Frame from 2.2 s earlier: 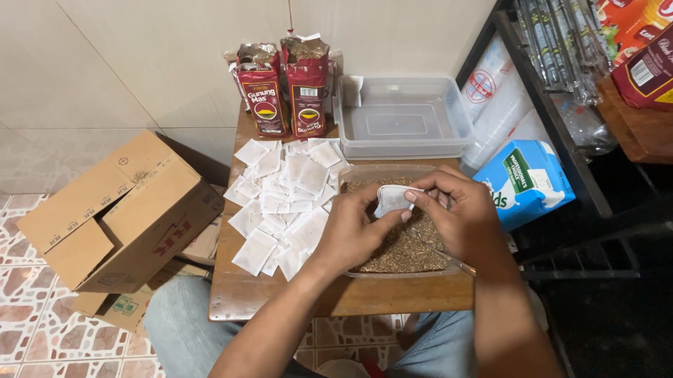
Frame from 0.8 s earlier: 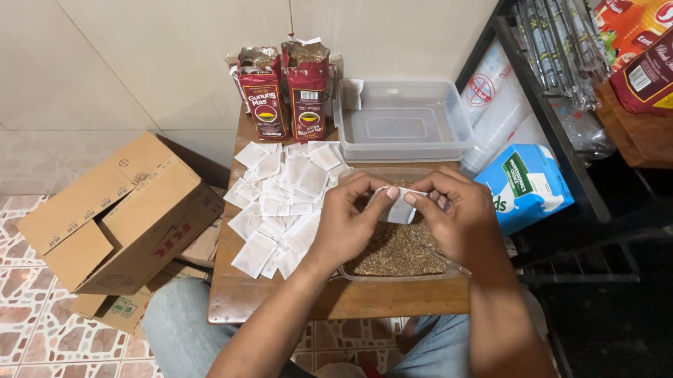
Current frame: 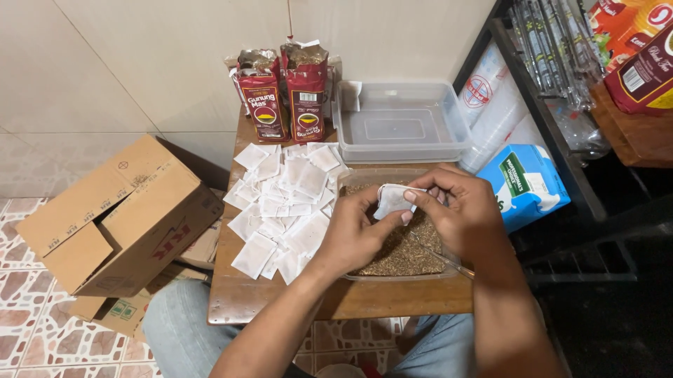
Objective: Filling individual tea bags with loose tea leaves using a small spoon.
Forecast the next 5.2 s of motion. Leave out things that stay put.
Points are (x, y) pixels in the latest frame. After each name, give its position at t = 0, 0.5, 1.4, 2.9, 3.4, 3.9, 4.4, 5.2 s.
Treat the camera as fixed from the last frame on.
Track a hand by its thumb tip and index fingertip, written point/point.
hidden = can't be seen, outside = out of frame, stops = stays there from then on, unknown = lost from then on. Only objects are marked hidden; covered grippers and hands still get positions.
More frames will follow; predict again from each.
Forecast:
white filled tea bag with drawstring: (394, 201) (398, 199) (400, 206) (416, 205) (405, 209) (402, 203) (394, 195) (392, 192)
left hand: (412, 212)/(408, 203) (412, 211)/(404, 199) (394, 189)/(396, 189) (346, 167)/(350, 166) (401, 195)/(404, 201) (397, 191)/(393, 193) (395, 201)/(394, 198) (407, 198)/(404, 186)
right hand: (411, 194)/(404, 190) (415, 194)/(411, 192) (408, 199)/(404, 193) (432, 195)/(427, 194) (410, 199)/(407, 193) (406, 198)/(406, 195) (408, 198)/(407, 199) (410, 198)/(412, 199)

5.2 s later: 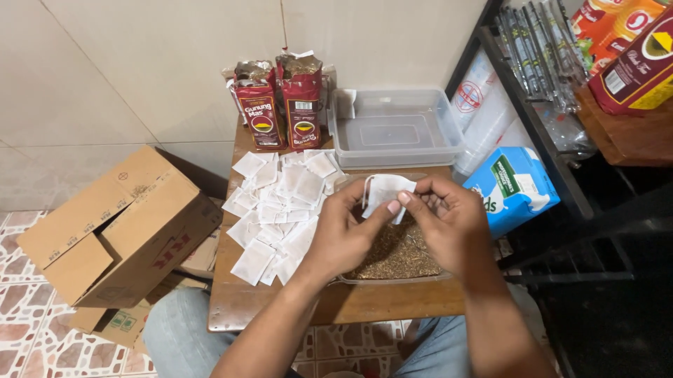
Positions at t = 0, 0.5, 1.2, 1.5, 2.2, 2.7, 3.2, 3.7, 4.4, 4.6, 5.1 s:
white filled tea bag with drawstring: (387, 195) (394, 193) (396, 197) (402, 201) (399, 201) (406, 180) (403, 179) (404, 188) (409, 198) (407, 203) (405, 204)
left hand: (400, 200)/(397, 189) (400, 200)/(392, 190) (393, 192)/(393, 185) (390, 191)/(393, 190) (410, 213)/(400, 207) (404, 210)/(393, 181) (391, 201)/(395, 189) (388, 200)/(391, 197) (385, 197)/(390, 185) (395, 193)/(401, 186) (398, 195)/(402, 192)
right hand: (405, 201)/(407, 201) (412, 195)/(409, 199) (411, 194)/(411, 201) (411, 192)/(411, 198) (414, 191)/(415, 197) (413, 183)/(416, 190) (416, 190)/(395, 207) (411, 229)/(415, 221) (422, 193)/(421, 194) (410, 200)/(412, 187) (416, 200)/(416, 190)

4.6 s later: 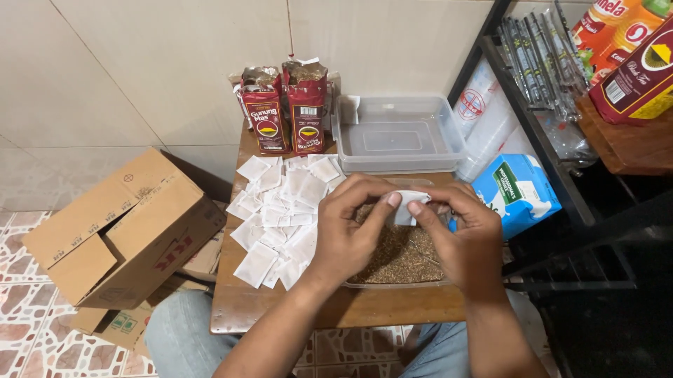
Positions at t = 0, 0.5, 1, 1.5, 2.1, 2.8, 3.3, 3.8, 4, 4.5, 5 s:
white filled tea bag with drawstring: (408, 207) (406, 208) (397, 209) (401, 217) (400, 203) (402, 197) (417, 183) (409, 193) (401, 197) (394, 150) (348, 116)
left hand: (397, 197)/(402, 190) (399, 200)/(404, 196) (406, 208)/(404, 203) (405, 207)/(402, 206) (408, 223)/(395, 193) (404, 209)/(402, 201) (410, 225)/(403, 186) (399, 208)/(392, 191) (400, 217)/(388, 202) (364, 217)/(355, 202) (298, 230)/(299, 220)
right hand: (412, 204)/(413, 192) (417, 204)/(417, 195) (415, 205)/(411, 201) (410, 203)/(407, 202) (413, 206)/(406, 202) (417, 195)/(413, 195) (410, 205)/(413, 190) (408, 212)/(420, 173) (407, 208)/(424, 173) (398, 156)/(404, 139) (352, 119)/(358, 113)

